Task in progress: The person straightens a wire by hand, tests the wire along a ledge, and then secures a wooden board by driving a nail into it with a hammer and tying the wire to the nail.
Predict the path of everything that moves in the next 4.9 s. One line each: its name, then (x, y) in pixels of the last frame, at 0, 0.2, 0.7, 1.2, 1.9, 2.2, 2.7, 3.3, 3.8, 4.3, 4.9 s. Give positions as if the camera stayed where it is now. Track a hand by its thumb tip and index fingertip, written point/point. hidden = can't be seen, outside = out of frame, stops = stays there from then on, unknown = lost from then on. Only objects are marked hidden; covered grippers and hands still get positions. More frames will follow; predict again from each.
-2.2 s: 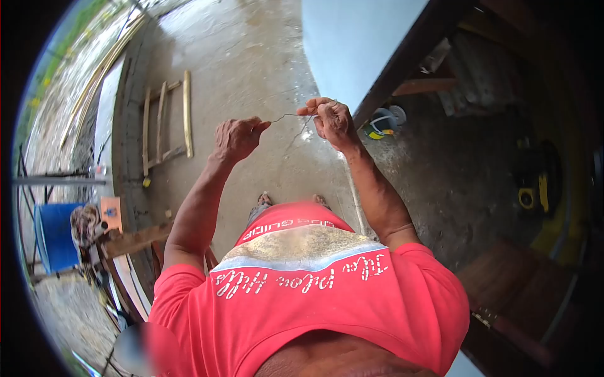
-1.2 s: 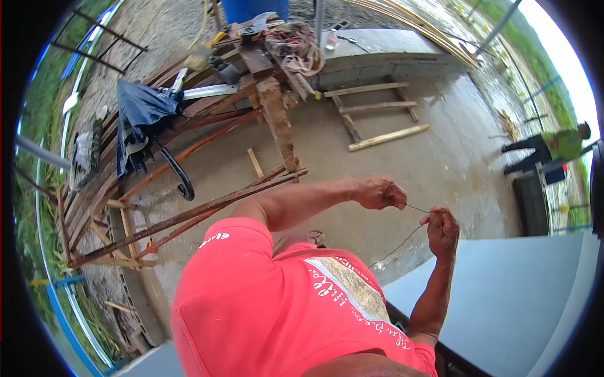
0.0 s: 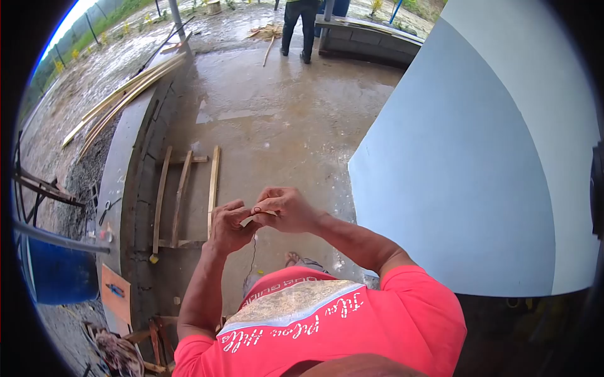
thin bent metal wire: (256, 231) (260, 176) (277, 68) (318, 52) (347, 49) (354, 53) (351, 66) (344, 104) (363, 209) (348, 310) (387, 373)
left hand: (258, 221)/(255, 214) (267, 189)/(263, 182) (273, 72)/(274, 78) (326, 57)/(323, 55) (359, 56)/(359, 56) (361, 58)/(361, 58) (352, 61)/(353, 64) (362, 93)/(359, 96) (367, 205)/(363, 203) (369, 337)/(368, 336) (406, 371)/(406, 367)
right hand: (260, 218)/(253, 211) (277, 171)/(269, 164) (283, 63)/(285, 59) (334, 55)/(335, 58) (363, 62)/(361, 62) (363, 65)/(363, 63) (350, 70)/(348, 68) (299, 109)/(295, 113) (318, 192)/(316, 199) (338, 292)/(333, 312) (363, 375)/outside

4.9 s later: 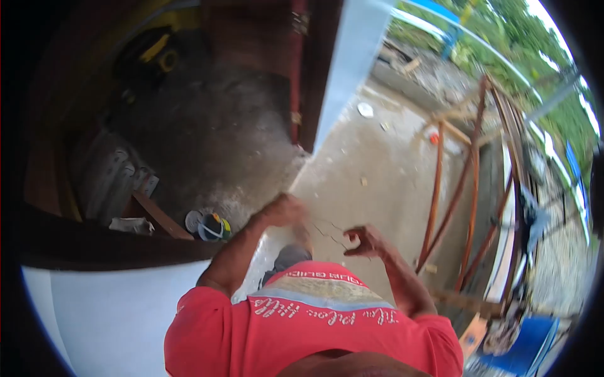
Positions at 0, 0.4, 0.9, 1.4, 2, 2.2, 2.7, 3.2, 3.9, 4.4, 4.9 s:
thin bent metal wire: (326, 229) (279, 150) (207, 107) (162, 94) (126, 85) (119, 75) (107, 76) (91, 88) (76, 109) (69, 122) (68, 133)
white plastic bucket with rags: hidden hidden hidden (49, 178) (49, 178) (49, 178) (49, 178) (49, 178) (49, 178) (49, 179) (51, 159)
left hand: (306, 214)/(302, 215) (262, 143)/(260, 151) (196, 111)/(197, 115) (155, 107)/(155, 110) (119, 93)/(119, 96) (113, 87)/(114, 89) (100, 86)/(101, 88) (84, 93)/(85, 94) (51, 144)/(49, 155) (50, 167)/(49, 170) (49, 153)/(49, 157)
right hand: (349, 254)/(347, 236) (307, 158)/(306, 152) (217, 104)/(215, 101) (170, 86)/(168, 85) (135, 74)/(138, 73) (124, 65)/(127, 65) (112, 68)/(113, 69) (99, 80)/(100, 79) (80, 98)/(81, 97) (70, 113)/(72, 112) (70, 122)/(70, 124)

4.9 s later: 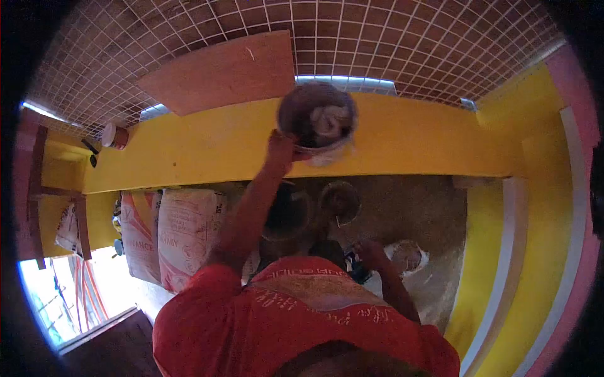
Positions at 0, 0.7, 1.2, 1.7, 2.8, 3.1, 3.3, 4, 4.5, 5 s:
thin bent metal wire: (340, 224) (322, 189) (298, 167) (285, 147) (235, 139) (240, 134) (242, 136) (249, 121) (229, 128) (217, 125)
white plastic bucket with rags: (317, 121) (358, 123) stops
reddish-brown plywood board: (222, 74) (222, 76) (199, 123) (162, 145) (181, 169) stops
left hand: (292, 137)/(287, 125) (240, 62)/(229, 42) (167, 126)/(167, 115) (135, 158)/(138, 149) (205, 198)/(204, 188) (240, 160)/(247, 161) (242, 162)/(249, 161) (239, 142)/(245, 142) (227, 140)/(230, 141) (215, 131)/(216, 130)
right hand: (359, 253)/(357, 248) (356, 234)/(353, 228) (319, 220)/(319, 226) (300, 198)/(300, 204) (250, 177)/(249, 184) (246, 185)/(245, 184) (258, 184)/(256, 189) (281, 215)/(289, 221) (322, 228)/(324, 228) (313, 220)/(316, 225)

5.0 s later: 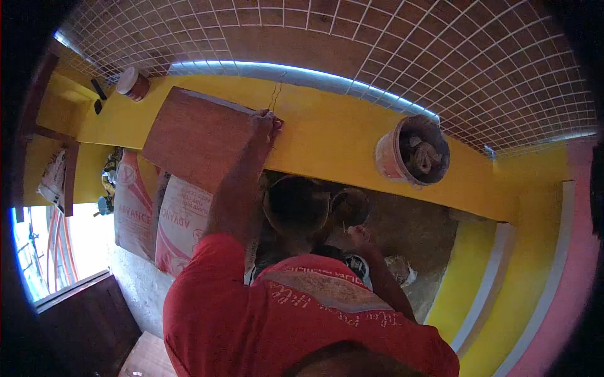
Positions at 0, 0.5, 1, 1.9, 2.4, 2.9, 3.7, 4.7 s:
thin bent metal wire: (274, 106) (277, 99) (282, 96) (309, 141) (330, 161) (355, 171) (358, 161) (360, 145)
left hand: (269, 112)/(271, 111) (273, 108)/(275, 107) (283, 103)/(285, 108) (289, 183)/(293, 181) (304, 207)/(307, 205) (320, 213)/(321, 211) (306, 207)/(310, 206) (328, 166)/(327, 158)
right hand: (350, 229)/(350, 233) (346, 234)/(348, 233) (347, 235)/(349, 234) (335, 128)/(331, 128) (344, 129)/(335, 126) (367, 142)/(356, 143) (371, 156)/(367, 154) (371, 153)/(369, 157)

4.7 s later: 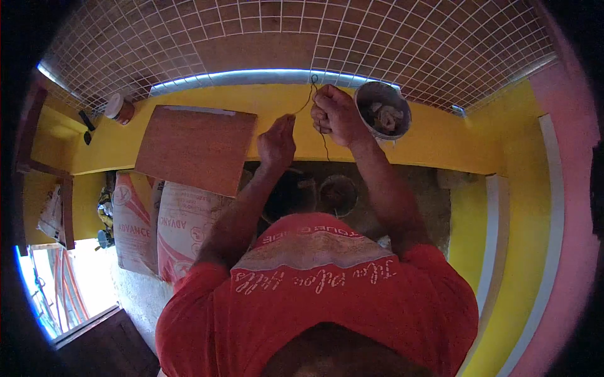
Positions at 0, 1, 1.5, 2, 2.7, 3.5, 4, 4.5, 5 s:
thin bent metal wire: (311, 97) (326, 95) (290, 113) (261, 146) (206, 136) (211, 116) (221, 131) (231, 119) (231, 125)
left hand: (291, 121)/(291, 118) (329, 117)/(335, 120) (254, 126)/(261, 120) (201, 159)/(210, 152) (198, 183)/(198, 176) (196, 152)/(194, 149) (200, 161)/(198, 163) (213, 155)/(210, 153) (218, 151)/(218, 151)
right hand: (317, 96)/(318, 101) (336, 71)/(332, 80) (306, 112)/(314, 121) (307, 156)/(313, 155) (252, 139)/(252, 123) (335, 209)/(336, 207) (333, 201)/(334, 201) (358, 220)/(359, 220) (328, 194)/(331, 196)

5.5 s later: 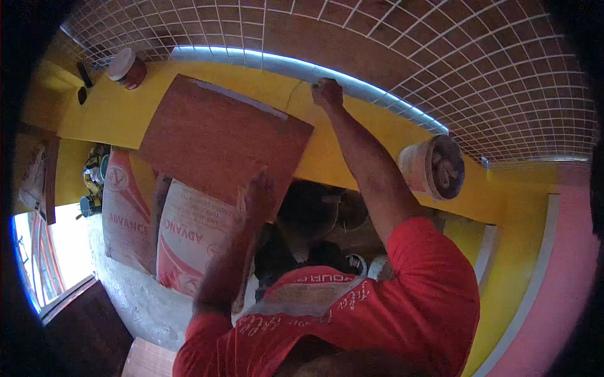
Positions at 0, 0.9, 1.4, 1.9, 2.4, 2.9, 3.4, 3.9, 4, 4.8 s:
thin bent metal wire: (283, 127) (284, 118) (285, 121) (272, 117) (241, 108) (276, 142) (301, 137) (314, 176) (317, 182) (330, 175)
left hand: (268, 180)/(264, 173) (264, 183)/(257, 172) (258, 166)/(251, 157) (226, 148)/(224, 144) (151, 130)/(158, 123) (190, 123)/(196, 117) (221, 134)/(211, 132) (222, 163)/(228, 164) (222, 164)/(227, 164) (240, 159)/(235, 161)
right hand: (312, 83)/(318, 85) (308, 75)/(313, 77) (313, 73)/(320, 75) (311, 71)/(316, 73) (300, 78)/(309, 79) (346, 162)/(356, 161) (378, 172)/(387, 177) (396, 203)/(402, 205) (393, 210)/(402, 211) (397, 206)/(405, 210)

